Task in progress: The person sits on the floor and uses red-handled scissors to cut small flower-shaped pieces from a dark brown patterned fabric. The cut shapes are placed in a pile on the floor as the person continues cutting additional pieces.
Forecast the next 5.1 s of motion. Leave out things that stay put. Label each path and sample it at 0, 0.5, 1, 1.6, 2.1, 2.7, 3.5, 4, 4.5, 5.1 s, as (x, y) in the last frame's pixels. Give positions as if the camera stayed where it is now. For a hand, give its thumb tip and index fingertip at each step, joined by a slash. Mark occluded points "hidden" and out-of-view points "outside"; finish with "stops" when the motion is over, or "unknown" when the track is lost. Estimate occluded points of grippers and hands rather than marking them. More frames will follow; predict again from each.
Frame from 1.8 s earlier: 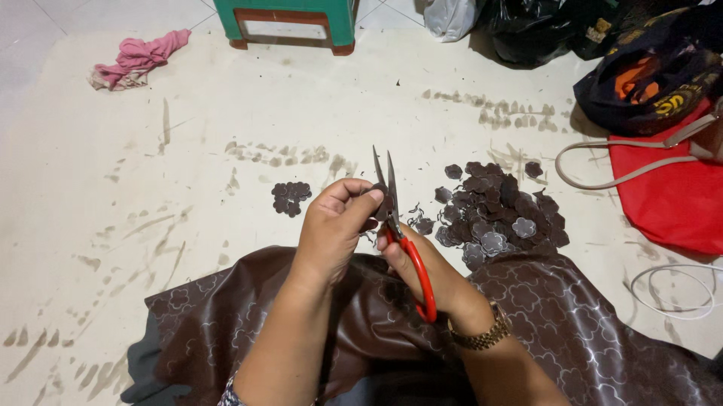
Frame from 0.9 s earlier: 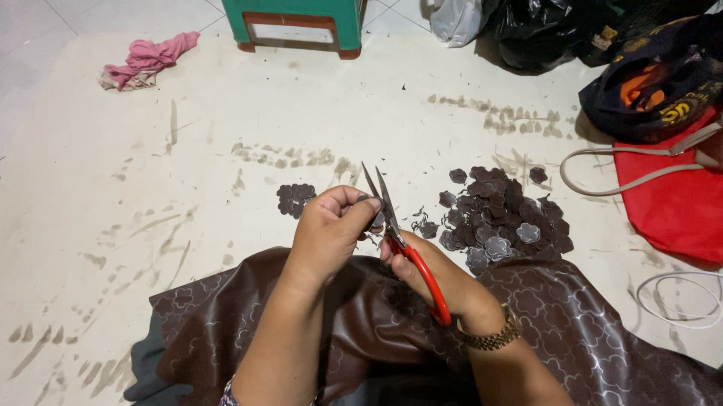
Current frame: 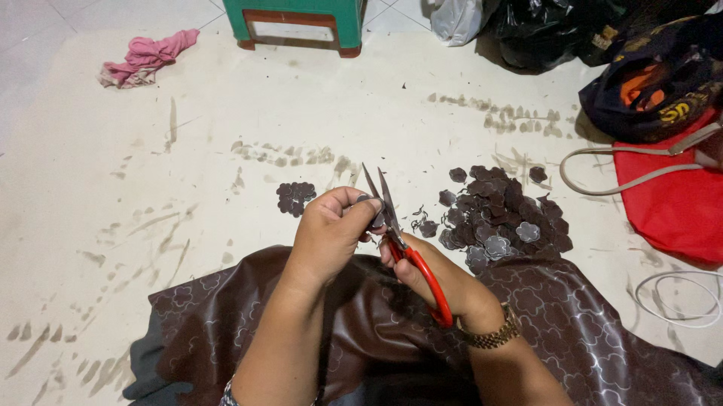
small brown flower-shaped fabric piece: (374, 212) (369, 208) (357, 197) (363, 194) (362, 194) (360, 194) (357, 199) (363, 189) stops
left hand: (374, 202)/(377, 209) (372, 199)/(375, 204) (365, 196)/(373, 188) (371, 198)/(361, 184) (372, 196)/(360, 183) (368, 196)/(361, 188) (368, 202)/(353, 189) (370, 196)/(353, 172) (369, 195)/(349, 178) (366, 194)/(347, 177)
right hand: (402, 264)/(388, 263) (397, 254)/(397, 267) (391, 248)/(395, 261) (390, 256)/(391, 261) (388, 250)/(394, 263) (388, 248)/(397, 263) (390, 257)/(397, 267) (387, 253)/(387, 262) stops

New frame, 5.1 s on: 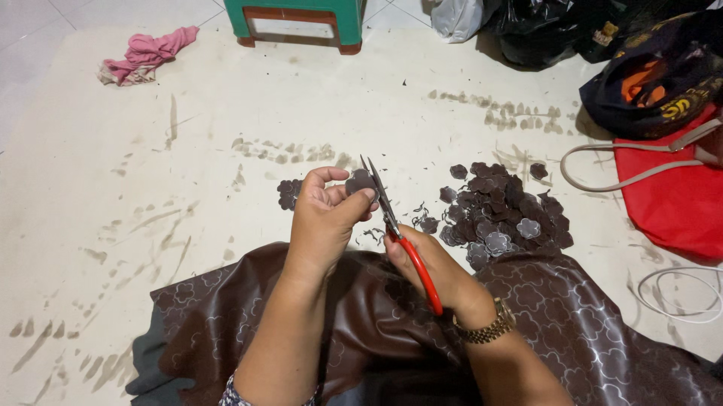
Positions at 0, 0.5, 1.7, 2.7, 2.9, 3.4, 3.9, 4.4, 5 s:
small brown flower-shaped fabric piece: (361, 185) (364, 189) (366, 192) (371, 194) (372, 195) (375, 192) (375, 192) (387, 199) (381, 196)
left hand: (367, 191)/(347, 173) (368, 195)/(346, 179) (368, 197)/(347, 183) (373, 200)/(364, 194) (374, 202)/(363, 198) (379, 198)/(373, 192) (379, 198)/(376, 197) (387, 200)/(382, 205) (380, 194)/(380, 191)
right hand: (388, 244)/(395, 259) (391, 249)/(395, 257) (393, 256)/(395, 261) (401, 267)/(387, 257) (397, 271)/(389, 255) (392, 261)/(385, 243) (398, 260)/(384, 245) (404, 254)/(382, 244) (392, 246)/(387, 247)

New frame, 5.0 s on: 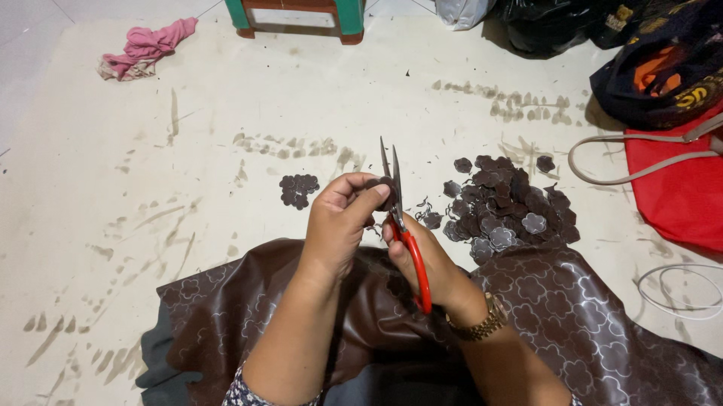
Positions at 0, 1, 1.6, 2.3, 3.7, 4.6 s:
red-handled scissors: (400, 223) (396, 224) (404, 218) (395, 223) (396, 224) (433, 204)
small brown flower-shaped fabric piece: (383, 193) (387, 194) (363, 187) (373, 185) stops
left hand: (382, 191)/(382, 187) (382, 189)/(378, 192) (369, 190)/(368, 176) (377, 181)/(371, 188) (380, 182)/(376, 191) (380, 188)/(379, 182)
right hand: (394, 244)/(389, 243) (396, 242)/(382, 246) (398, 228)/(388, 243) (389, 238)/(380, 247) (394, 234)/(380, 247) (424, 210)/(407, 226)

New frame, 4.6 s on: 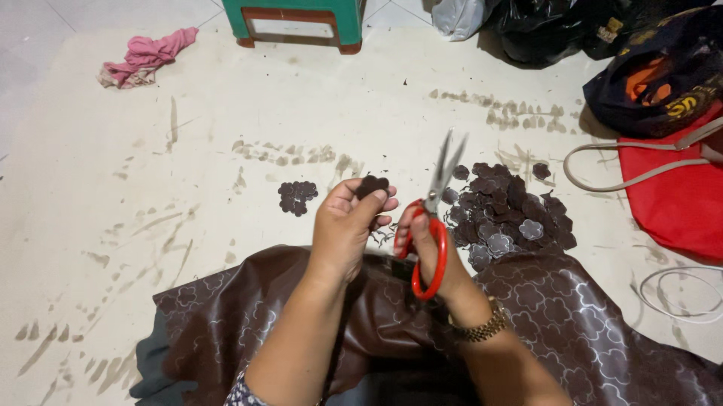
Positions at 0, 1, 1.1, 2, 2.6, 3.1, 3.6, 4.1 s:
red-handled scissors: (432, 210) (485, 203) (506, 208) (701, 326) (516, 216) (425, 251) (432, 234) (386, 251)
small brown flower-shaped fabric piece: (373, 188) (394, 221) (395, 220) (399, 219) (392, 221) (386, 226) (387, 233) (390, 226)
left hand: (379, 194)/(378, 188) (406, 209)/(402, 215) (406, 210)/(406, 212) (408, 212)/(407, 206) (401, 214)/(403, 211) (395, 220)/(396, 219) (395, 217)/(403, 218) (401, 214)/(402, 211)
right hand: (423, 216)/(406, 233) (452, 202)/(458, 222) (465, 209)/(470, 225) (696, 305)/(708, 303) (493, 198)/(493, 212) (395, 242)/(404, 261) (406, 217)/(412, 234) (385, 257)/(386, 237)

